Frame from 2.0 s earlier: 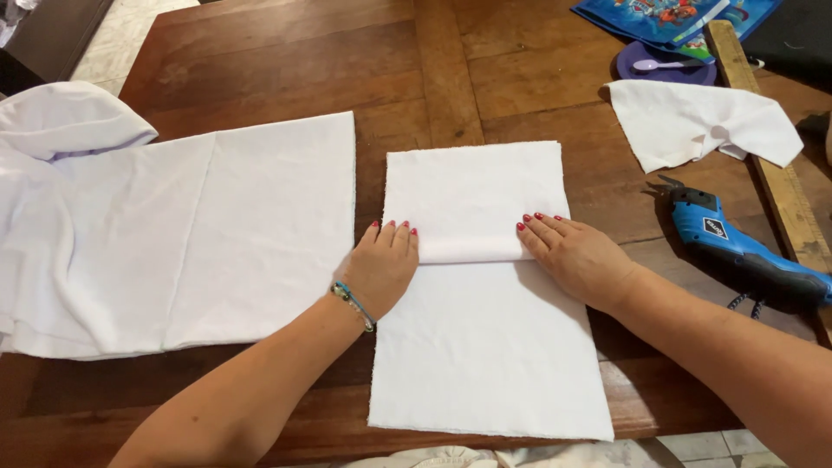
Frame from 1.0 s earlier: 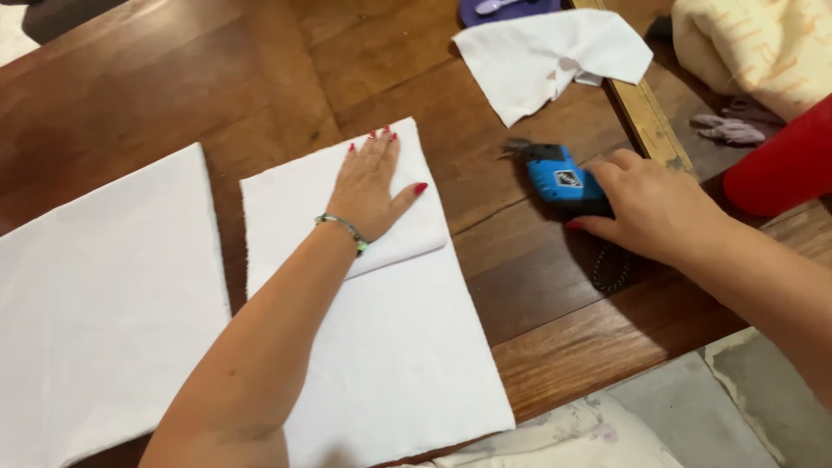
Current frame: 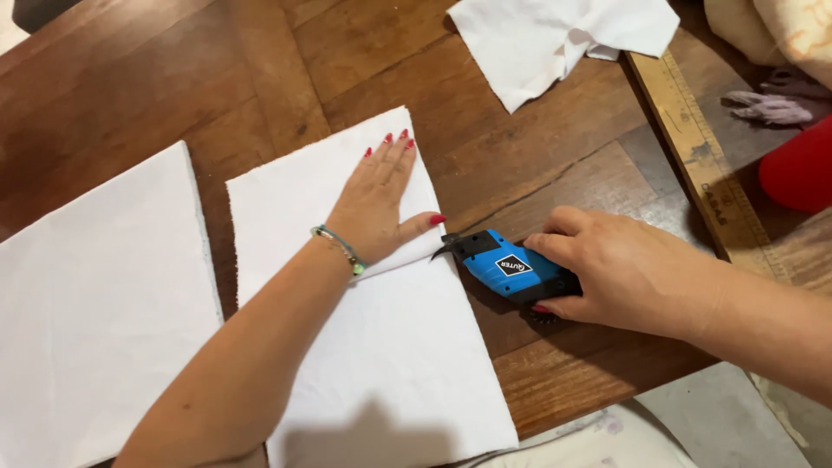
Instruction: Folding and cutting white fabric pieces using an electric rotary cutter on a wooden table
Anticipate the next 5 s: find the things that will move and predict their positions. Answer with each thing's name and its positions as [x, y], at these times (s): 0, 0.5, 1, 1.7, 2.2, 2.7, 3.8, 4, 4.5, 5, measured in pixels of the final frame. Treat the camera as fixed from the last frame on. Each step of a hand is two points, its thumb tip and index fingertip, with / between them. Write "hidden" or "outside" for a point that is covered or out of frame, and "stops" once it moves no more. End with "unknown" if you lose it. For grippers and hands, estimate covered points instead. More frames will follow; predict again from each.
blue and black electric cutter: [536, 272] [486, 288] [463, 296] [441, 309] [423, 314] [411, 314] [401, 318] [399, 317] [369, 334] [334, 347]
left hand: [439, 216]/[413, 144] [445, 223]/[412, 146] [444, 226]/[408, 149] [441, 231]/[407, 149] [439, 230]/[404, 149] [437, 233]/[404, 150] [440, 230]/[405, 148] stops
right hand: [544, 311]/[527, 249] [529, 314]/[513, 248] [524, 311]/[512, 245] [521, 314]/[515, 252] [516, 313]/[502, 248] [505, 312]/[494, 254] [498, 314]/[485, 249] [497, 313]/[482, 249] [472, 323]/[459, 262] [442, 333]/[438, 279]

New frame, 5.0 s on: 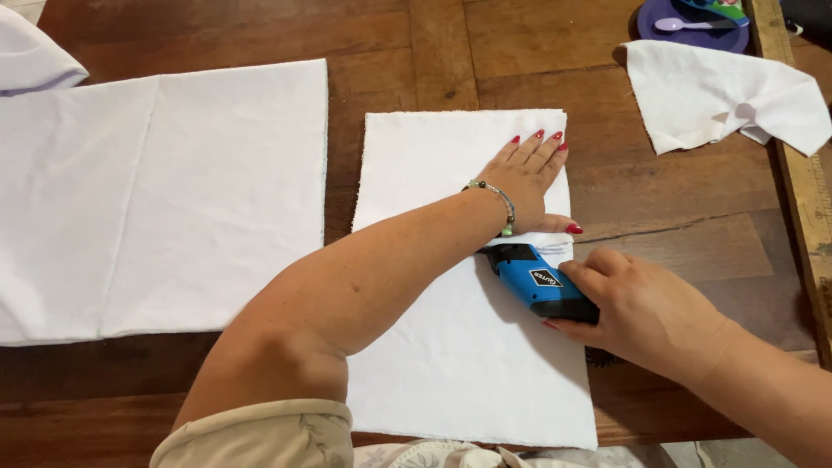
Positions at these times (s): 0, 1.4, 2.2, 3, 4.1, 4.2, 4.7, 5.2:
blue and black electric cutter: [556, 291] [507, 289] [431, 284] [698, 254] [711, 233] stops
white fabric piece: [463, 175] [463, 175] [463, 175] [463, 175] [461, 163] [458, 154] outside [461, 41]
left hand: [583, 228]/[565, 146] [479, 232]/[497, 154] [483, 235]/[496, 156] [441, 234]/[454, 198] [361, 197]/[371, 192] [360, 159]/[358, 161] outside [397, 197]/[403, 167]
right hand: [553, 324]/[565, 274] [494, 329]/[516, 284] [425, 325]/[437, 267] [660, 276]/[710, 258] [519, 226]/[494, 202] [535, 185]/[525, 177] outside [539, 155]/[531, 128]

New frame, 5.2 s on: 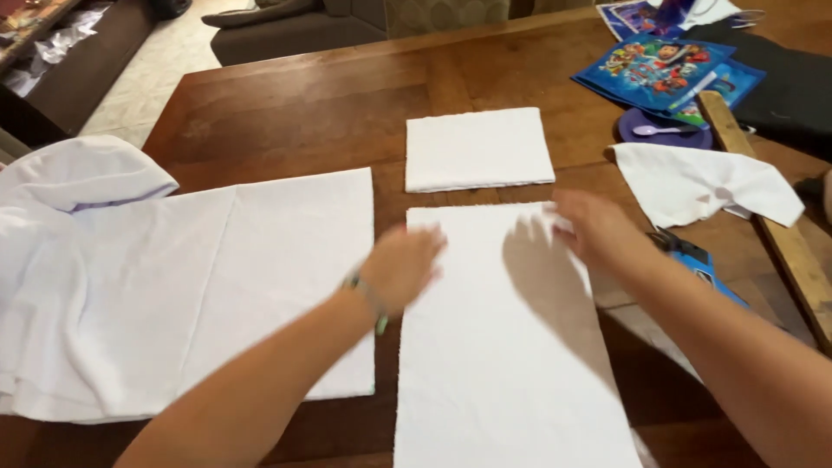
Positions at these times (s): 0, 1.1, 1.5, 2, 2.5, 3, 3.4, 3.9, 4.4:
white fabric piece: [501, 328] [521, 425] [517, 440] [502, 298] [501, 297] [505, 298] [503, 295] [503, 293] [503, 300]
left hand: [440, 269]/[443, 244] outside outside [414, 253]/[414, 246] [414, 252]/[408, 247] [416, 256]/[416, 247] [428, 251]/[420, 244] [424, 246]/[423, 243] [536, 291]/[544, 263]
right hand: [556, 230]/[546, 209] outside [688, 453]/[668, 432] [550, 231]/[562, 220] [552, 237]/[566, 212] [553, 232]/[560, 214] [556, 228]/[559, 221] [548, 226]/[560, 222] [552, 230]/[562, 212]

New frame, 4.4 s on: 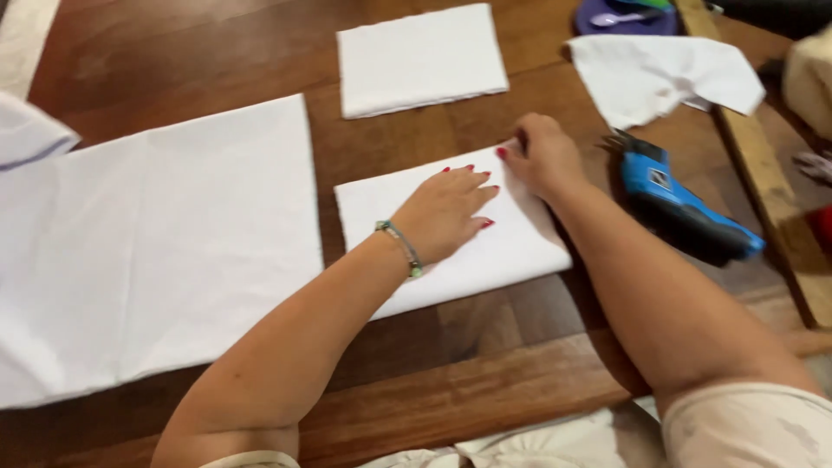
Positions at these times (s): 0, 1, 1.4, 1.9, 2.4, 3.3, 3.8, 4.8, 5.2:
blue and black electric cutter: [681, 205] [681, 205] [672, 209] [673, 216] [659, 315] [644, 307] [643, 309] [614, 313] [603, 315]
left hand: [488, 220]/[495, 189] [544, 258]/[534, 194] [563, 216]/[526, 153] [561, 241]/[528, 173] [558, 243]/[526, 174] [564, 261]/[525, 175] [567, 262]/[524, 175] stops
right hand: [505, 152]/[515, 130] [522, 125]/[527, 110] [675, 246]/[709, 195] [681, 247]/[715, 212] [685, 348]/[682, 281] [672, 346]/[658, 272] [673, 348]/[654, 276] [636, 356]/[626, 287] [623, 358]/[616, 293]

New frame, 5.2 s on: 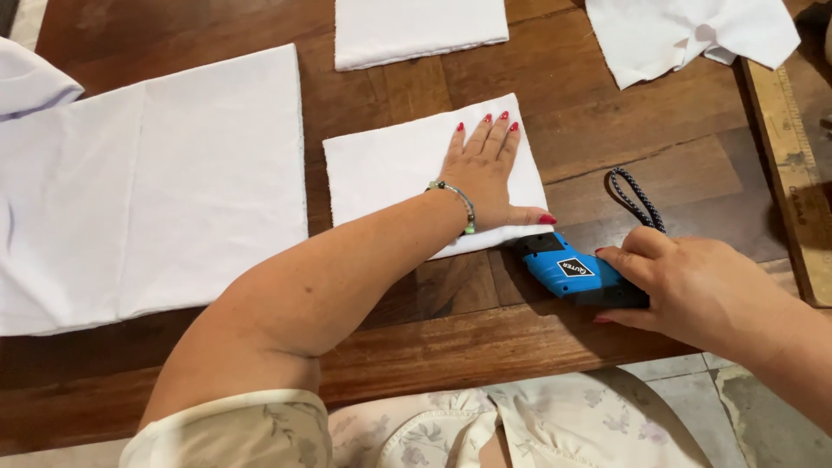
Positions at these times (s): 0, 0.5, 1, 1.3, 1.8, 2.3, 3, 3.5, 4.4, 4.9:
blue and black electric cutter: [593, 277] [584, 280] [566, 284] [546, 286] [511, 291] [470, 296] [413, 304] [609, 219] [671, 123] [671, 123]
white fabric piece: [437, 181] [437, 181] [437, 181] [437, 181] [437, 181] [437, 181] [437, 181] [437, 181] [433, 195] [419, 97]
left hand: [555, 221]/[516, 127] [555, 220]/[516, 125] [555, 221]/[516, 126] [553, 221]/[515, 127] [550, 220]/[512, 126] [549, 222]/[512, 126] [547, 221]/[511, 127] [399, 128]/[373, 132] [375, 213]/[323, 150] [351, 100]/[325, 55]
right hand: [603, 319]/[604, 252] [592, 324]/[592, 258] [572, 326]/[573, 260] [550, 329]/[552, 265] [512, 336]/[515, 273] [469, 342]/[468, 283] [407, 347]/[417, 295] [590, 271]/[615, 223] [501, 172]/[536, 154] [496, 45]/[498, 14]

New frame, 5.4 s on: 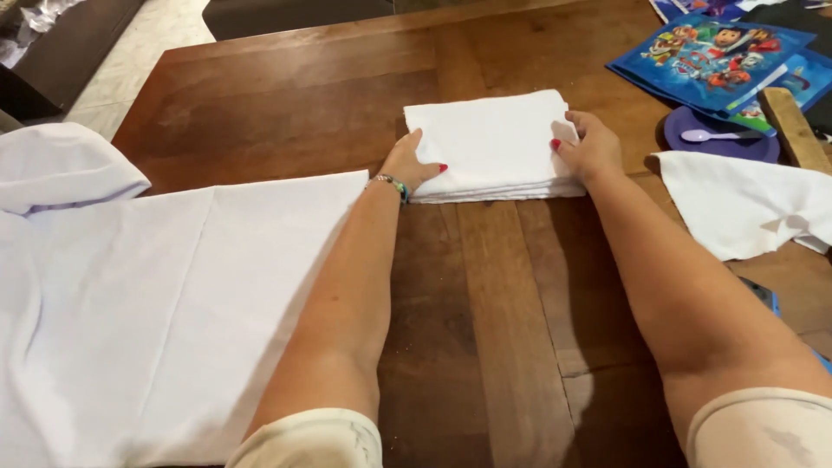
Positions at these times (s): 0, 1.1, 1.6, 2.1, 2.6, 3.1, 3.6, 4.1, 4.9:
white fabric piece: [491, 143] [496, 144] [492, 157] [497, 168] stops
white fabric piece: [260, 306] [260, 306] [260, 306] [260, 306] [260, 306] [278, 317] [276, 316] [281, 310] [352, 404]
left hand: [443, 173]/[417, 132] [439, 170]/[431, 138] [428, 181]/[418, 143] outside/[277, 438] outside/[227, 430] outside/[217, 437] outside/[211, 440] [219, 461]/[230, 431] outside
right hand: [556, 142]/[568, 116] [554, 126]/[558, 98] [551, 140]/[563, 112] [397, 383]/[372, 372] outside/[296, 453] outside outside/[311, 458] [362, 426]/[318, 428] [512, 437]/[456, 448]

